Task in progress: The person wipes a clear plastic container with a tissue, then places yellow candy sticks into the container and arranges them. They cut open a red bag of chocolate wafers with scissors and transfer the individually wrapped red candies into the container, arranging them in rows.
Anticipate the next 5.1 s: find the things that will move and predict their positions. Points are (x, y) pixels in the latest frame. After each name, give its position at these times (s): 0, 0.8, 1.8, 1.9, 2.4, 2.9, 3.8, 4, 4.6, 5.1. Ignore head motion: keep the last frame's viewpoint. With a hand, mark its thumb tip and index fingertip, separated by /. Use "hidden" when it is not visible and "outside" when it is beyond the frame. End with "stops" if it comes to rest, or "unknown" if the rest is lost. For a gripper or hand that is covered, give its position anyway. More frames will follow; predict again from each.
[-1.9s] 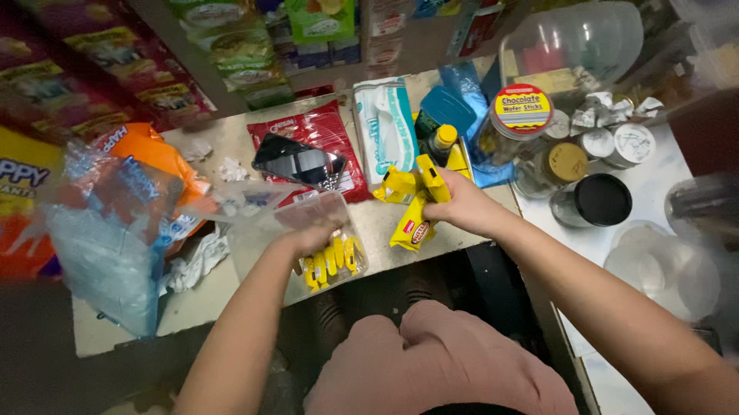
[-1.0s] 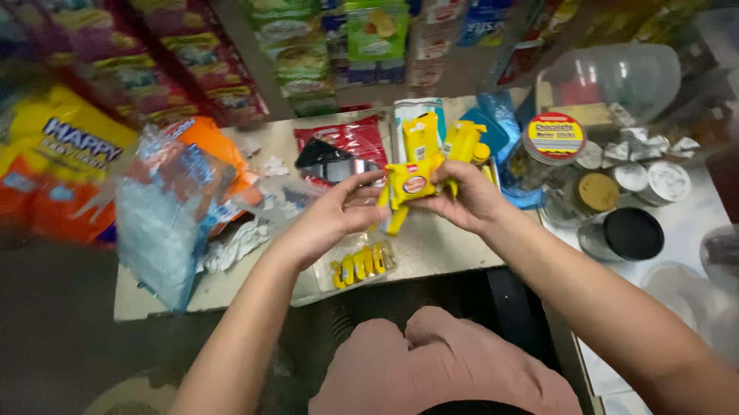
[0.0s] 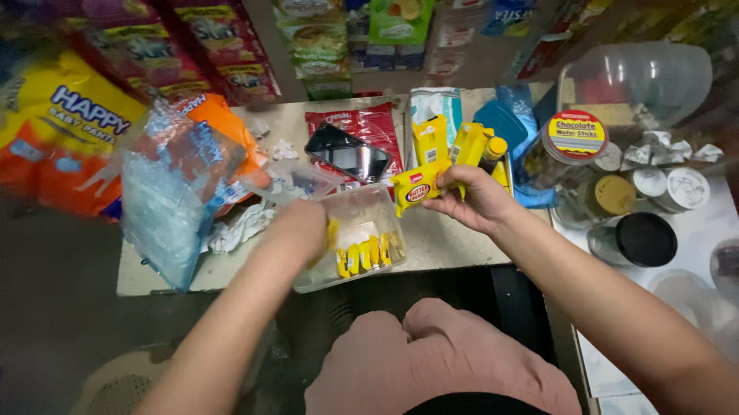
bunch of yellow candy packets: (442, 156) (447, 162) (457, 166) (461, 164) (465, 164) (427, 197) (457, 179) (457, 182) (457, 191) (407, 199)
yellow candy packet: (331, 234) (337, 266) hidden hidden hidden hidden hidden hidden hidden hidden
yellow candy packet: (418, 187) (414, 197) (339, 272) (333, 267) (331, 269) (331, 269) hidden hidden hidden hidden
yellow candy packet: hidden hidden hidden hidden hidden (415, 180) (374, 215) (369, 217) (370, 218) hidden
left hand: (312, 237)/(312, 230) (357, 212)/(370, 196) (335, 239)/(334, 220) (343, 241)/(351, 221) (375, 238)/(371, 234) (379, 155)/(383, 196) (362, 225)/(362, 217) (373, 225)/(365, 205) (381, 223)/(360, 202) (383, 186)/(389, 199)
right hand: (444, 180)/(428, 170) (439, 191)/(426, 179) (445, 194)/(433, 185) (447, 194)/(434, 185) (453, 194)/(439, 182) (431, 216)/(422, 170) (439, 199)/(433, 179) (441, 200)/(435, 181) (441, 211)/(433, 189) (419, 205)/(401, 177)

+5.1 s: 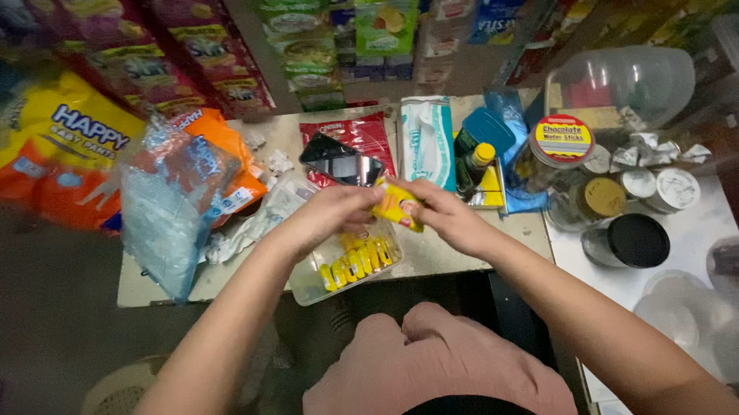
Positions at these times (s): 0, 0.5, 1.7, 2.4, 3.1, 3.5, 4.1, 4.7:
large clear rectangular plastic container: (344, 256) (322, 249) stops
bunch of yellow candy packets: (397, 204) (320, 247) hidden hidden hidden hidden hidden hidden
left hand: (372, 192)/(380, 205) (305, 239)/(280, 229) (332, 233)/(334, 235) (316, 241)/(316, 239) (331, 258)/(328, 257) (333, 260)/(334, 248) (330, 277)/(338, 264) (333, 269)/(330, 260)
right hand: (408, 210)/(390, 183) (347, 245)/(334, 239) (340, 242)/(342, 238) (339, 266)/(329, 262) (371, 272)/(355, 270) (355, 252)/(351, 248) (367, 259)/(351, 262) (355, 276)/(340, 259)

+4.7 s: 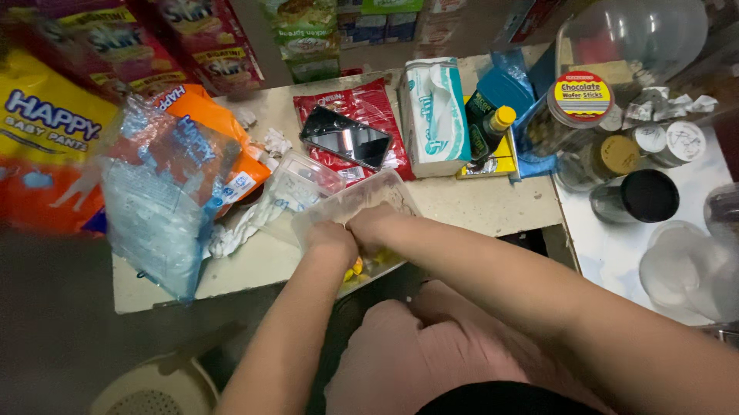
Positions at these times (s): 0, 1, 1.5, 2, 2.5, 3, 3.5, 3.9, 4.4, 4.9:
large clear rectangular plastic container: (358, 231) (358, 231) (358, 231) (358, 231) (352, 242) (381, 229) (450, 199) (457, 201) (444, 193) (440, 194)
left hand: (347, 252)/(342, 243) (344, 250)/(342, 242) (336, 272)/(351, 259) (343, 273)/(349, 260) (348, 271)/(344, 258) (360, 245)/(357, 228) (413, 185)/(409, 182) (417, 199)/(414, 197) (414, 229)/(416, 205) (412, 208)/(412, 203)
right hand: (371, 258)/(354, 242) (339, 249)/(331, 241) (350, 246)/(342, 236) (348, 242)/(344, 237) (367, 275)/(342, 241) (375, 236)/(356, 218) (437, 197)/(429, 191) (433, 213)/(418, 187) (433, 232)/(414, 207) (438, 238)/(421, 229)

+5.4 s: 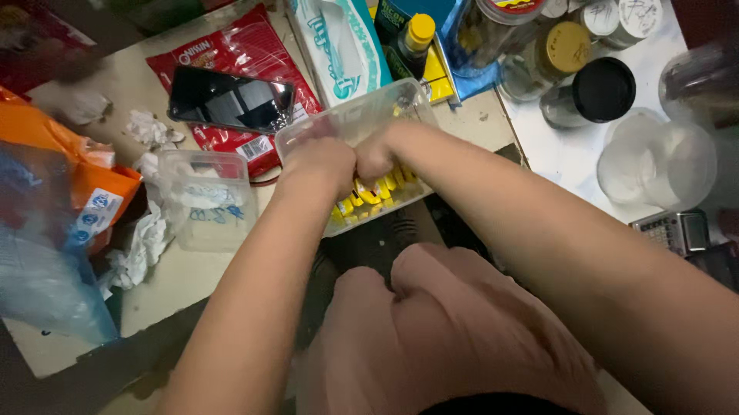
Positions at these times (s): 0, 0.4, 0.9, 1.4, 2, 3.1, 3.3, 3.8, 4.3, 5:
large clear rectangular plastic container: (359, 156) (359, 156) (359, 156) (373, 159) stops
black smartphone: (231, 99) (231, 99) (231, 99) (231, 99) (231, 99) (231, 99) (203, 94) (215, 28) (336, 11) outside
red bag of chocolate wafers: (236, 90) (236, 90) (236, 90) (236, 90) (236, 90) (236, 90) (236, 90) (234, 94) (244, 79) (212, 88)
left hand: (334, 181)/(337, 170) (338, 176)/(335, 168) (341, 176)/(339, 164) (297, 157)/(313, 115) (296, 154)/(314, 113) (208, 148)/(175, 113) (215, 143)/(168, 115) (231, 94)/(201, 110) (234, 77)/(206, 77) (183, 110)/(113, 53)
right hand: (372, 190)/(364, 180) (355, 185)/(356, 178) (372, 188)/(369, 180) (376, 169)/(352, 170) (345, 181)/(355, 163) (237, 99)/(263, 99) (249, 134)/(238, 75) (228, 74)/(268, 57) (334, 65)/(372, 15) (279, 39)/(256, 5)

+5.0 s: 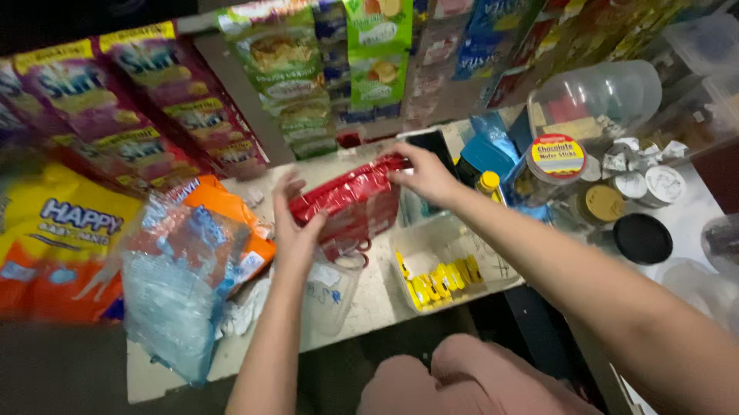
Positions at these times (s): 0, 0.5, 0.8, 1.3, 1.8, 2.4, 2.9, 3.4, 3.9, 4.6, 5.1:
red bag of chocolate wafers: (350, 205) (364, 216) (367, 218) (356, 227) (373, 218) (355, 226) (356, 223) (363, 214) (354, 206) (283, 186) (287, 188)
left hand: (325, 215)/(300, 180) (349, 189)/(344, 187) (349, 196)/(339, 189) (350, 193)/(356, 209) (360, 201)/(350, 187) (389, 190)/(384, 183) (379, 181)/(381, 191) (342, 201)/(333, 194) (316, 191)/(310, 185) (229, 180)/(227, 171) (242, 179)/(240, 170)
right hand: (390, 180)/(380, 160) (361, 191)/(361, 181) (359, 196)/(359, 188) (366, 205)/(362, 195) (397, 184)/(395, 176) (395, 190)/(398, 182) (397, 195)/(395, 188) (396, 172)/(395, 164) (346, 284)/(343, 281) (354, 234)/(354, 221) (347, 239)/(346, 226)

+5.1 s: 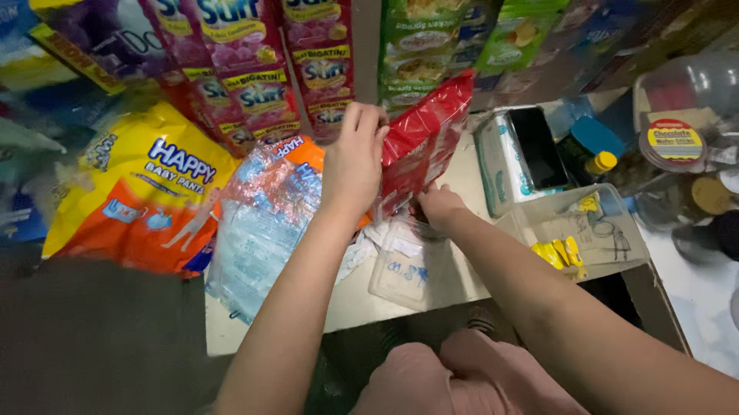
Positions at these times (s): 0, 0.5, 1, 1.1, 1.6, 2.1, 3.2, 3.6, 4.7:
red bag of chocolate wafers: (418, 145) (436, 151) (439, 166) (439, 162) (451, 169) (455, 176) (472, 166) (469, 178) (453, 202)
red-handled scissors: (423, 217) (490, 176) (578, 134) (571, 122) (589, 114) (548, 125) (513, 130) (499, 150) (514, 111)
red plastic wrapper strip: hidden hidden hidden hidden hidden hidden (487, 114) (472, 116) (376, 165)
left hand: (386, 128)/(383, 118) (402, 132)/(401, 121) (461, 136)/(449, 111) (470, 122)/(460, 107) (482, 122)/(475, 114) (493, 133)/(486, 127) (489, 106)/(481, 100) (480, 95)/(476, 93) (396, 124)/(373, 120)
right hand: (422, 210)/(420, 197) (495, 193)/(505, 154) (616, 156)/(603, 104) (597, 153)/(590, 87) (611, 147)/(607, 98) (565, 163)/(558, 107) (530, 137)/(515, 107) (520, 162)/(505, 123) (515, 129)/(532, 114)

